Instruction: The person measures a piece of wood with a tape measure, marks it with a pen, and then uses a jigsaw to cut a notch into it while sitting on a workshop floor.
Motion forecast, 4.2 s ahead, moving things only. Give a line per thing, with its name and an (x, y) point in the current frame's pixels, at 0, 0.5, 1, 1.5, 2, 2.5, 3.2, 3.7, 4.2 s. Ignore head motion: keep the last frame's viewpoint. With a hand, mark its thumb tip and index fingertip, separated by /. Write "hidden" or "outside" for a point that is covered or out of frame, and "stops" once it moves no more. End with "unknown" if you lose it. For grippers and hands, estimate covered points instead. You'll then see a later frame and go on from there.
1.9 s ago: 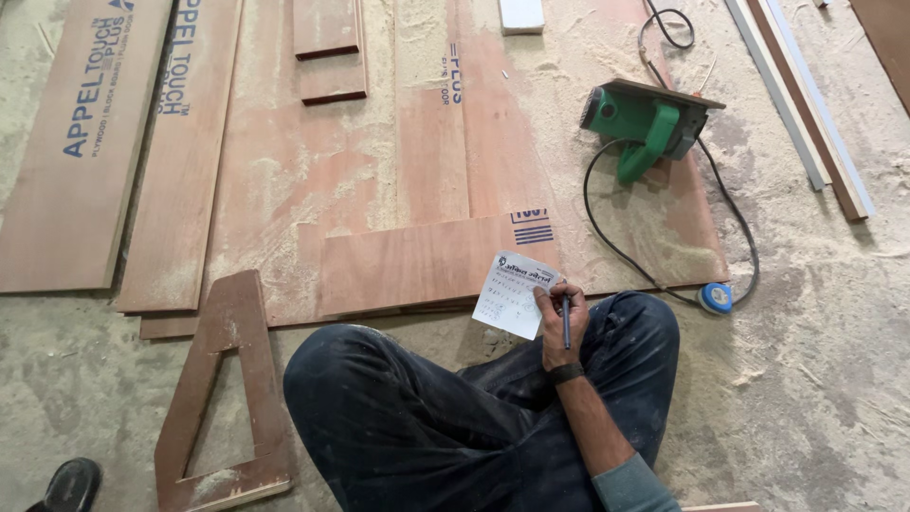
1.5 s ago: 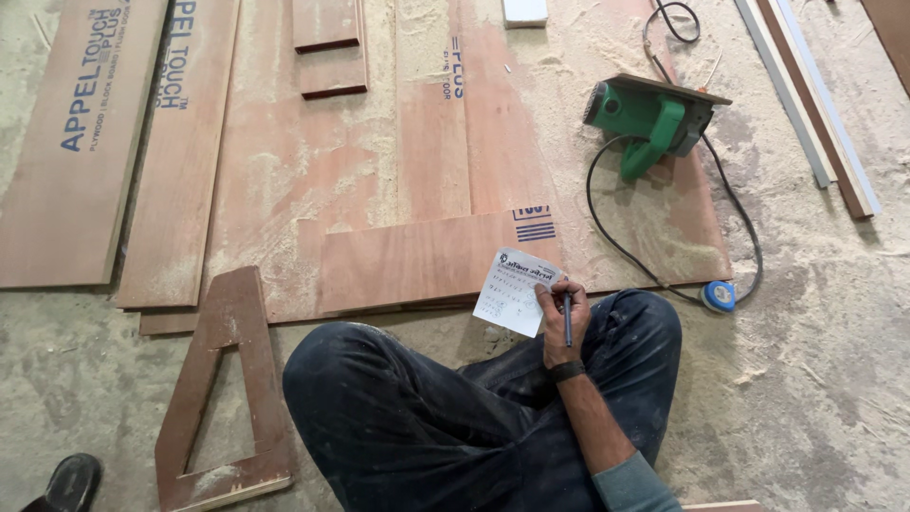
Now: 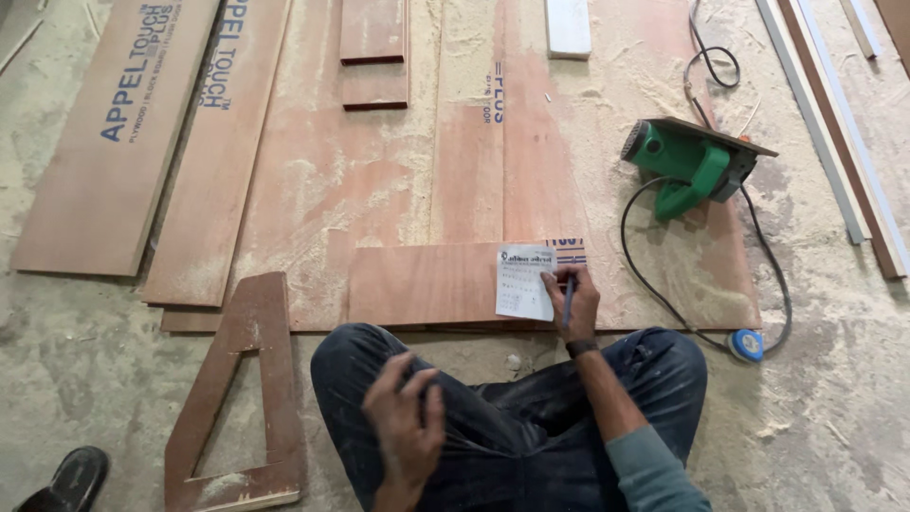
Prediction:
white paper note: (525, 282) (508, 264) stops
dark blue pen: (567, 302) (546, 337) (540, 335) (541, 306) stops
left hand: (430, 388)/(419, 368) (537, 363)/(528, 344) (534, 344)/(522, 340) (531, 329)/(521, 332) (530, 322)/(514, 332) (510, 309)/(510, 324) (498, 304)/(505, 338) (506, 311)/(509, 333) (503, 311)/(511, 341)
right hand: (546, 275)/(558, 275) (537, 307)/(542, 300) (526, 310)/(522, 303) (539, 305)/(543, 278) (564, 287)/(557, 276) (565, 290)/(557, 290) (558, 299)/(550, 293) (550, 303)/(544, 299) (548, 304)/(540, 284)

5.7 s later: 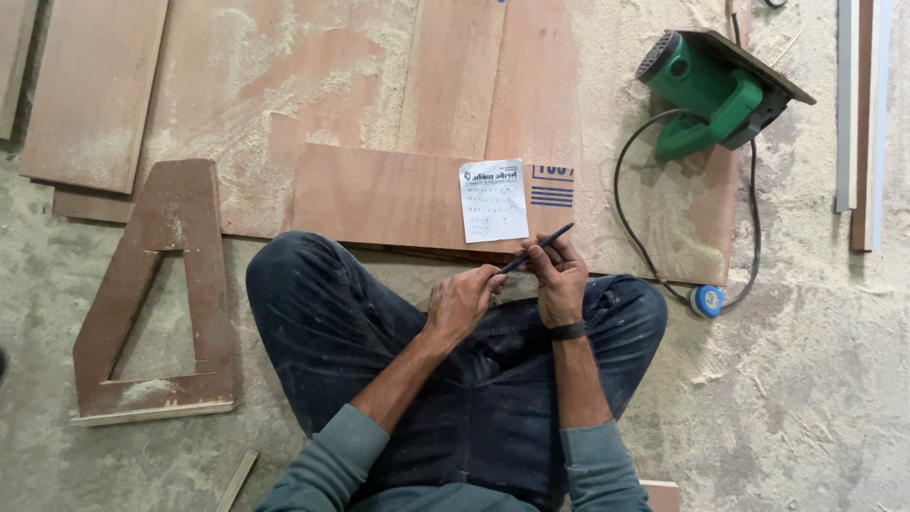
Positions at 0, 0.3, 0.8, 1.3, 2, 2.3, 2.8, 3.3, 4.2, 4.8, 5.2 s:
white paper note: (493, 201) (493, 201) (493, 201) (483, 197) (487, 200) (488, 199) (491, 199) (492, 197) (495, 199) (495, 200) (711, 249)
dark blue pen: (537, 247) (535, 248) (551, 259) (518, 257) (517, 262) (516, 259) (519, 259) (520, 259) (521, 256) (526, 211) (618, 291)
left hand: (503, 276)/(499, 280) (502, 277)/(499, 277) (498, 272)/(488, 268) (487, 283)/(487, 244) (479, 280)/(476, 253) (479, 280)/(477, 257) (481, 280)/(478, 255) (479, 279)/(479, 256) (480, 279)/(479, 257) (483, 281)/(485, 268) (478, 280)/(479, 265)
right hand: (535, 249)/(539, 235) (535, 250)/(536, 236) (562, 246)/(566, 224) (498, 239)/(502, 232) (494, 242)/(499, 240) (496, 240)/(500, 238) (498, 239)/(501, 236) (498, 239)/(501, 237) (500, 237)/(503, 234) (516, 197)/(530, 185) (766, 268)/(763, 261)

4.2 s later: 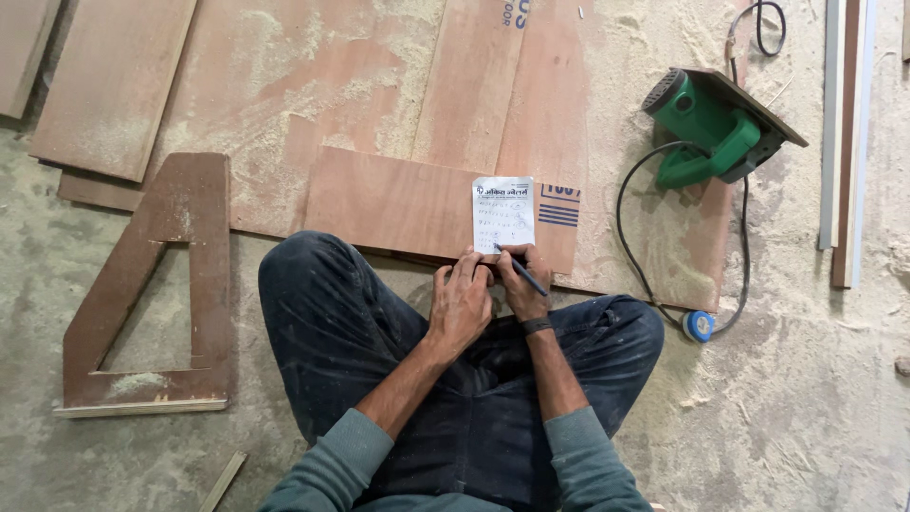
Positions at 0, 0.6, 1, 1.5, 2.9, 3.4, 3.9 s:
white paper note: (503, 215) (502, 215) (700, 272) (668, 395) (680, 396) stops
dark blue pen: (523, 272) (530, 229) (614, 309) (710, 401) (621, 287) (634, 215) (599, 269)
short plywood board with blue stripes: (441, 210) (441, 210) (441, 210) (441, 210) (468, 226) (324, 89) (115, 360)
left hand: (483, 292)/(484, 270) (487, 294)/(490, 281) (484, 292)/(486, 277) (436, 264)/(429, 239) (343, 162)/(308, 162) (176, 90)/(232, 114) (275, 113)/(294, 134)
right hand: (504, 252)/(506, 249) (521, 214)/(536, 204) (751, 294)/(749, 287) (707, 366)/(728, 373) (589, 261)/(604, 256) (646, 185)/(606, 185) (582, 249)/(583, 245)

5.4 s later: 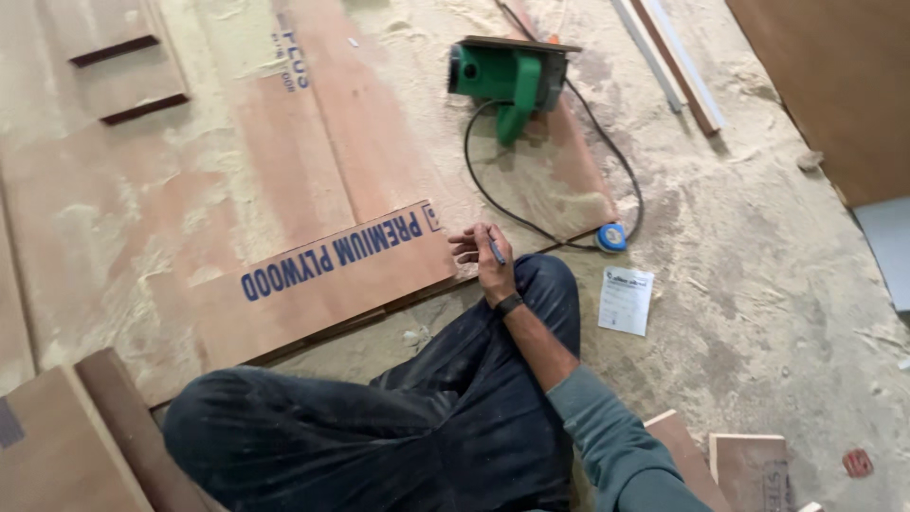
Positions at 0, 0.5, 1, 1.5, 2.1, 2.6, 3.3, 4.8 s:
dark blue pen: (495, 249) (643, 257) (470, 260) (442, 241) (458, 245) (475, 251) (461, 262) (447, 272)
short plywood board with blue stripes: (57, 455) outside outside stops
short board printed PREMIUM PLYWOOD: (324, 284) (324, 284) (354, 278) (328, 245) (328, 245) (376, 236) (310, 272) (285, 269)
brown wooden set square: (135, 420) (135, 420) (135, 420) (100, 511) (5, 489) (314, 157) (367, 174) (357, 154)
left hand: (258, 304)/(239, 295) (238, 350)/(209, 341) (216, 424)/(196, 406) (205, 390)/(156, 389) (139, 505)/outside (368, 192)/(329, 209) (410, 293)/(380, 220) (402, 291)/(367, 211)
right hand: (483, 224)/(470, 231) (620, 234)/(624, 231) (462, 278)/(463, 259) (434, 246)/(436, 239) (456, 245)/(451, 241) (458, 237)/(454, 235) (437, 248)/(442, 236) (420, 263)/(425, 251)

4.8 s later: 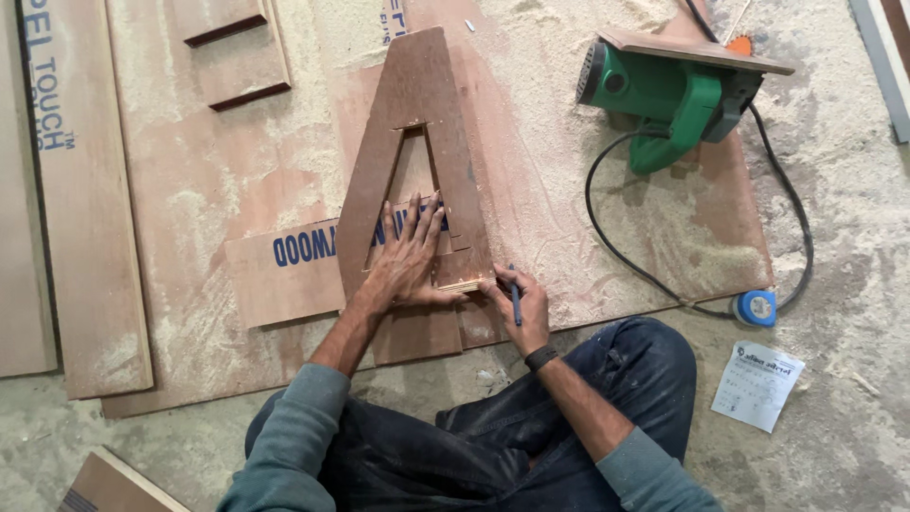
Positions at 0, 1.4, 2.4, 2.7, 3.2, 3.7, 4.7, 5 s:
dark blue pen: (515, 297) (482, 216) (635, 298) (715, 282) stops
short board printed PREMIUM PLYWOOD: (338, 265) (341, 260) (341, 260) (341, 260) (341, 260) (345, 260) (326, 229) (326, 229)
brown wooden set square: (414, 174) (418, 174) (412, 170) (410, 177) (408, 182) (401, 163) (384, 150) (377, 145)
green electric saw: (673, 97) (673, 97) (673, 97) (673, 97) (680, 78) (705, 78) (466, 300) (453, 286)
left hand: (458, 310)/(435, 209) (464, 305)/(437, 212) (467, 301)/(441, 214) (461, 296)/(433, 227) (457, 312)/(436, 246) (469, 286)/(439, 207) (446, 274)/(424, 178) (441, 266)/(420, 186)
right hand: (484, 284)/(494, 266) (475, 217)/(480, 201) (650, 303)/(637, 271) (717, 266)/(748, 232) (718, 132)/(674, 133) (746, 106)/(739, 98) (537, 304)/(546, 265) (526, 290)/(535, 257)

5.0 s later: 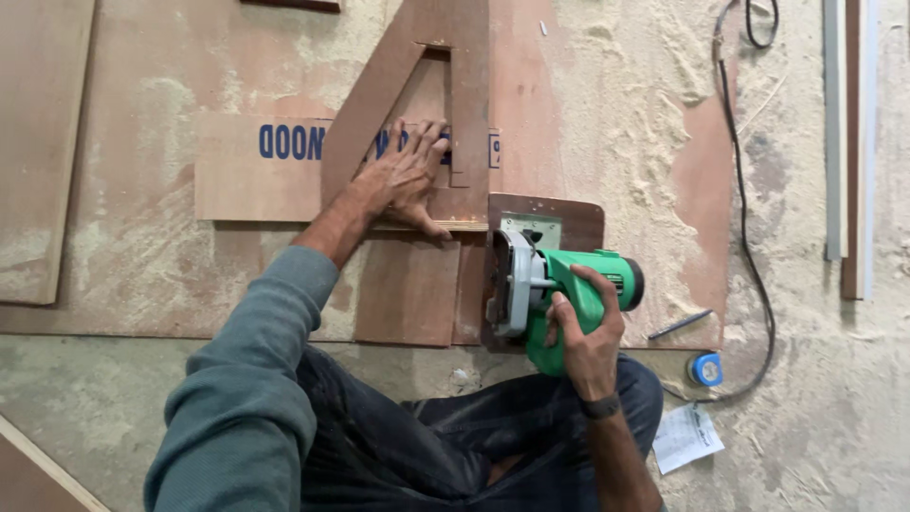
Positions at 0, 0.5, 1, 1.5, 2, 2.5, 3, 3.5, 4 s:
short board printed PREMIUM PLYWOOD: (327, 169) (329, 170) (330, 169) (337, 170) (319, 180) (319, 201) (324, 198) (324, 195) (325, 184)
brown wooden set square: (422, 97) (425, 98) (426, 96) (431, 98) (418, 116) (420, 137) (423, 132) (425, 128) (426, 114)
green electric saw: (557, 289) (557, 269) (569, 261) (566, 259) (510, 263) (491, 275) (502, 244) (520, 192) (547, 86)
left hand: (443, 246)/(434, 153) (452, 248)/(438, 146) (451, 252)/(443, 144) (460, 250)/(457, 139) (456, 258)/(464, 148) (466, 257)/(471, 148) (470, 252)/(475, 141) (469, 252)/(477, 141) (471, 243)/(478, 136)
right hand: (556, 296)/(572, 266) (561, 295)/(576, 266) (573, 295)/(587, 264) (574, 290)/(586, 259) (563, 280)/(572, 258) (570, 263)/(581, 239) (576, 223)/(585, 197) (585, 164)/(595, 136) (604, 50)/(616, 5)

